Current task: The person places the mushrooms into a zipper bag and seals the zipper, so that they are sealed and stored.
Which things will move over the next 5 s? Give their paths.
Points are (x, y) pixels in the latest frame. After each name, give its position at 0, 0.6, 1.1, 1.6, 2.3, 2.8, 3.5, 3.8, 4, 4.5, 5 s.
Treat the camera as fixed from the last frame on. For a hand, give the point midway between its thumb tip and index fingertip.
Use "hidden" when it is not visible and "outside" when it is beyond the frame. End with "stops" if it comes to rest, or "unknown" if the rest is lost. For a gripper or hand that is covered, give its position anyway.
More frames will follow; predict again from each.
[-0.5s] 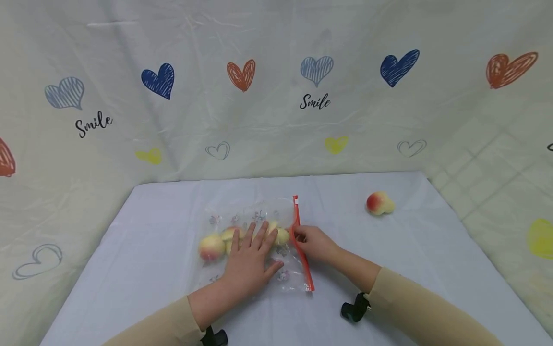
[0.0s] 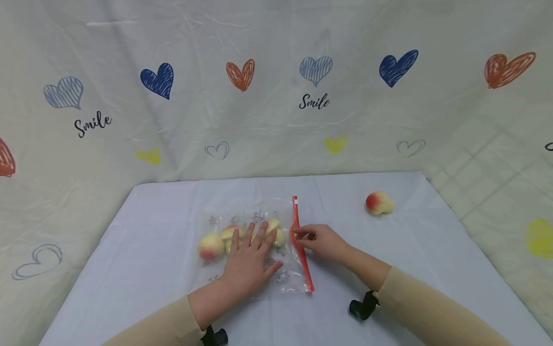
yellow mushroom with red cap: (378, 203) (378, 203) (378, 203) (377, 202) (378, 202) (375, 202) (342, 216) (323, 229) (312, 236) (297, 242) (296, 244)
right hand: (302, 240) (328, 219) (359, 202) (382, 195) (384, 200) (381, 202) (348, 216) (329, 229) (317, 237) (306, 243) (310, 247)

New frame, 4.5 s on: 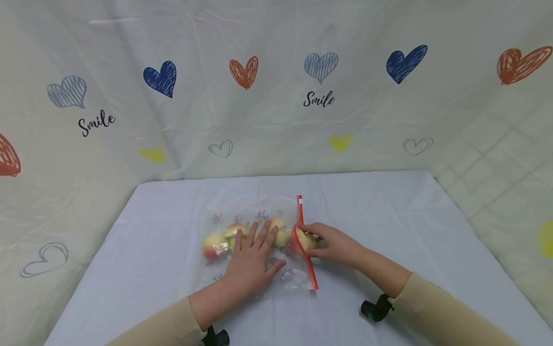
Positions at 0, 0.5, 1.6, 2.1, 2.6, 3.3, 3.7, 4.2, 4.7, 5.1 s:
yellow mushroom with red cap: (301, 242) (300, 244) (282, 249) stops
right hand: (310, 243) (315, 247) (302, 252) (307, 243) (311, 228) (307, 225) (308, 224) (305, 221) (301, 214) (298, 213)

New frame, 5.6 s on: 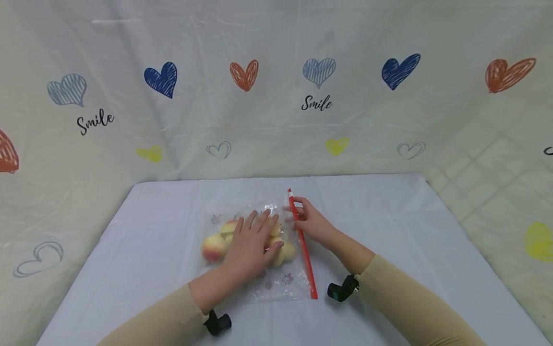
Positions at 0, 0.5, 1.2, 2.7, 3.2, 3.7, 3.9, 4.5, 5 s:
left hand: (287, 230) (282, 200) (292, 194) (293, 197) (292, 196) (292, 197) (292, 196) (290, 193) (290, 192)
right hand: (298, 211) (296, 209) (296, 209) (295, 209) (296, 212) (297, 215) (298, 217) (302, 231) (306, 245)

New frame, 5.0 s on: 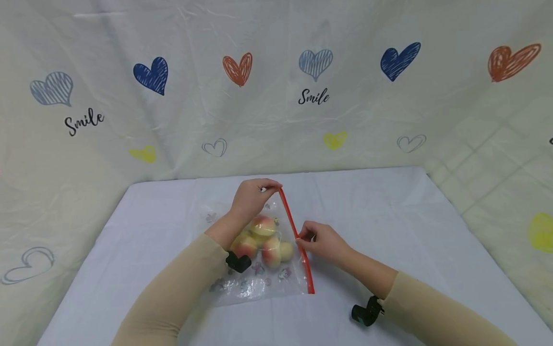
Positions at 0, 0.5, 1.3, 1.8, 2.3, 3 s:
left hand: (288, 189) (287, 186) (291, 186) (291, 184) (253, 209) (239, 247)
right hand: (306, 243) (311, 259) (321, 287) (324, 285) (310, 237) (274, 252)

